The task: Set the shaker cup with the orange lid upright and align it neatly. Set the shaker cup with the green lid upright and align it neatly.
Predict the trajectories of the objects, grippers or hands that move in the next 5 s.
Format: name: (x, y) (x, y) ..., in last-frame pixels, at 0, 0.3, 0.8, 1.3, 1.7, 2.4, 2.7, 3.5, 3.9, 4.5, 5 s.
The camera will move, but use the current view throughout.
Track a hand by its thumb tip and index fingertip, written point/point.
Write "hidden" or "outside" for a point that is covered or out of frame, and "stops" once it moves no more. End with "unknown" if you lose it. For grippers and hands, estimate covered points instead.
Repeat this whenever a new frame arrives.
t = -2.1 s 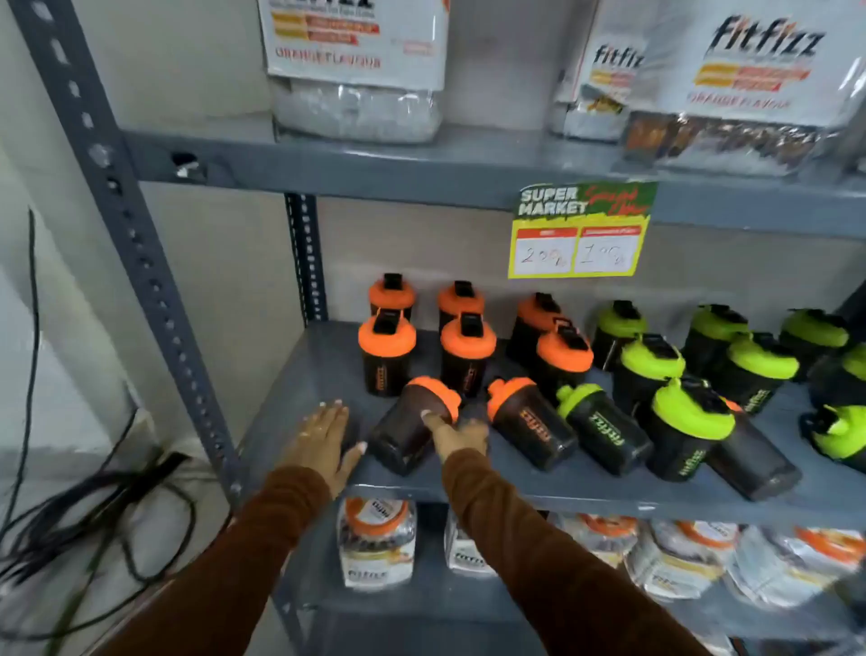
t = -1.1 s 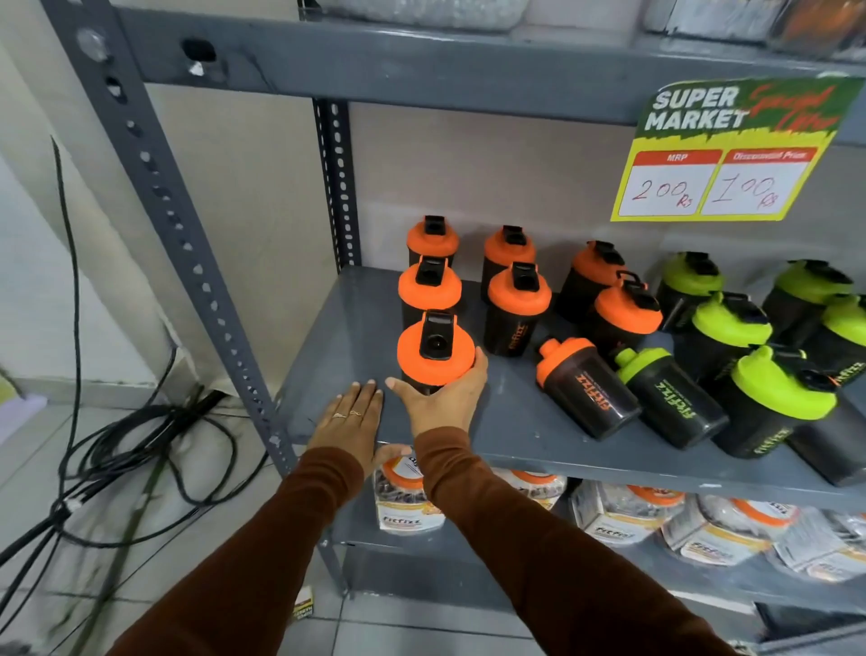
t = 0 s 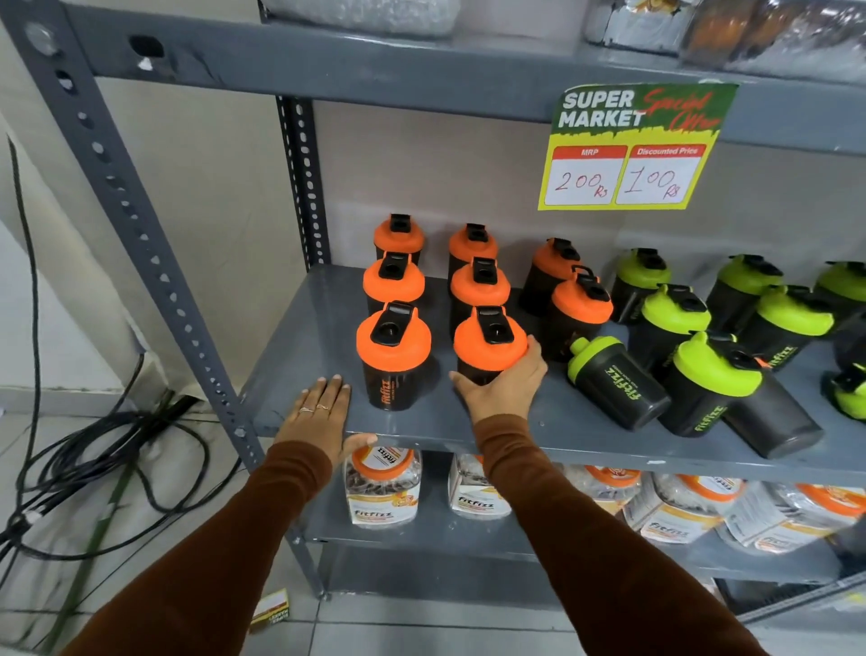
black shaker cup with green lid: (617, 381) (617, 381) (603, 368) (757, 325) outside outside stops
black shaker cup with orange lid: (771, 411) (771, 411) (771, 411) (771, 411) (771, 411) (767, 395) (817, 368) (614, 367) (604, 371) stops
left hand: (371, 428)/(346, 376) (407, 455)/(384, 445) (583, 457)/(557, 415) (691, 472)/(607, 404) (690, 460)/(617, 411) (661, 453)/(622, 408) (661, 454)/(622, 409) (568, 445)/(548, 404) (567, 459)/(540, 440) (814, 495)/(752, 464) outside/(770, 412)
right hand: (453, 375)/(528, 337) (452, 383)/(530, 341) (601, 408)/(611, 371) (713, 357)/(782, 298) (857, 390)/outside (749, 437)/(791, 377) (798, 397)/(855, 371) (599, 409)/(621, 366) (597, 437)/(619, 386) outside outside

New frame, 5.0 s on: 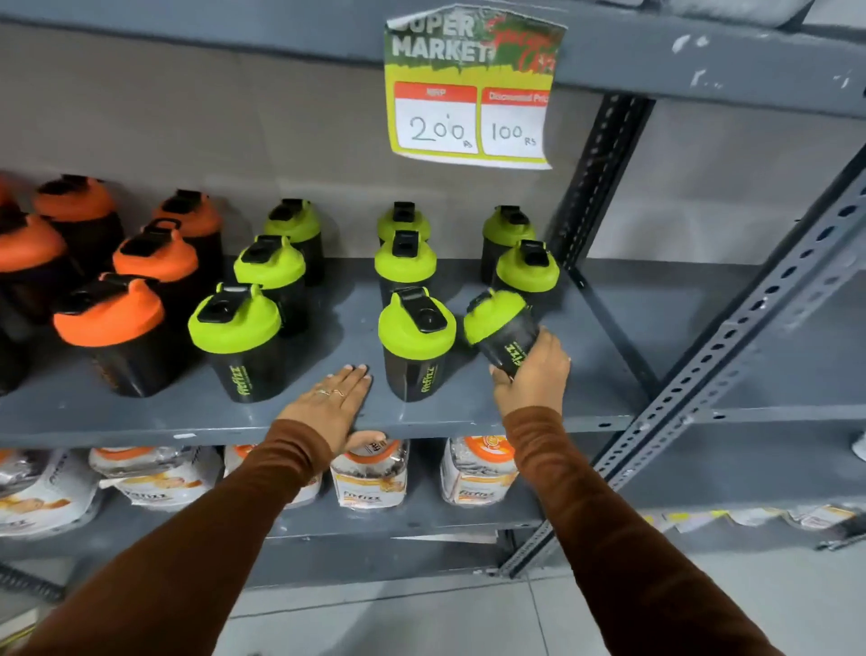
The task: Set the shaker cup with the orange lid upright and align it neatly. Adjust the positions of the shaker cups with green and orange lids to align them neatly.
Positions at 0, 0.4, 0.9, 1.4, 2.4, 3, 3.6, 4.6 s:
black shaker cup with green lid: (505, 333) (542, 342) (544, 345) (542, 350) (549, 355) (550, 356) (561, 356) (561, 356)
left hand: (381, 434)/(369, 367) (450, 387)/(376, 335) (438, 388)/(369, 332) (428, 403)/(382, 345) (425, 405)/(383, 348) (426, 409)/(375, 345) (201, 392)/(123, 385) (130, 408)/(95, 355)
right hand: (492, 371)/(541, 333) (502, 369)/(565, 355) (508, 389)/(569, 354) (514, 402)/(567, 360) (522, 406)/(574, 362) (519, 407)/(581, 360) (265, 403)/(306, 353) (209, 401)/(273, 358)

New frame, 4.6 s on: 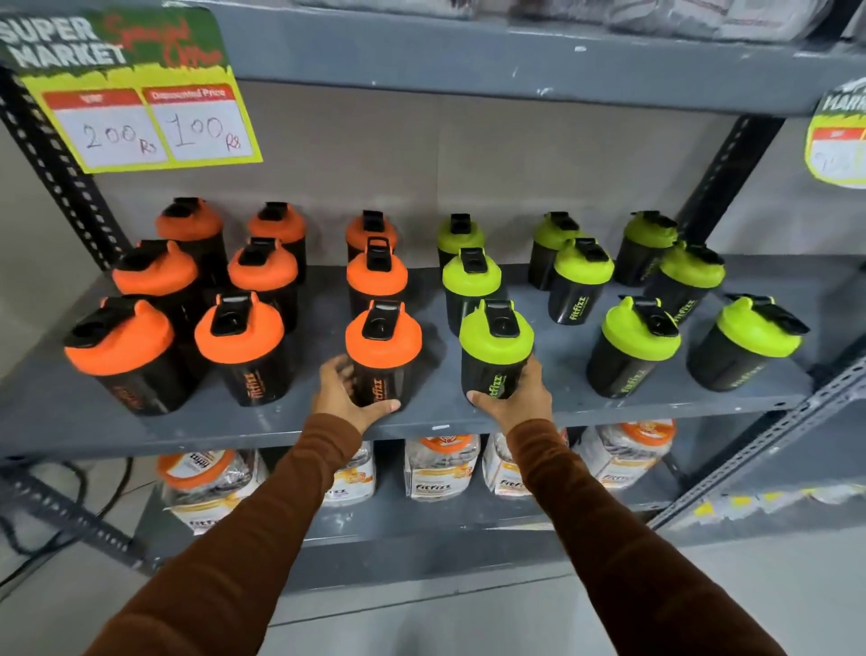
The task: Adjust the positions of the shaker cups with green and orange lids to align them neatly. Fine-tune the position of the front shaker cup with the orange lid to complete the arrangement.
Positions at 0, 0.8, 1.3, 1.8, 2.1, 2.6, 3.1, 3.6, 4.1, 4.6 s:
black shaker cup with orange lid: (245, 349) (245, 349) (245, 349) (247, 349) (254, 356) (254, 365) (244, 367) (249, 366) (241, 367) (242, 367)
left hand: (396, 405)/(350, 361) (400, 404)/(351, 367) (358, 390)/(312, 375) (281, 382)/(207, 348) (283, 399)/(227, 363) (278, 410)/(231, 377) (172, 404)/(126, 404) (164, 414)/(96, 359) (165, 409)/(102, 357) (160, 425)/(104, 377)
right hand: (469, 395)/(510, 356) (468, 397)/(509, 360) (443, 402)/(492, 367) (358, 406)/(417, 361) (361, 406)/(404, 370) (361, 410)/(402, 371) (270, 436)/(284, 425) (238, 412)/(295, 367) (234, 415)/(283, 369) (232, 414)/(282, 369)

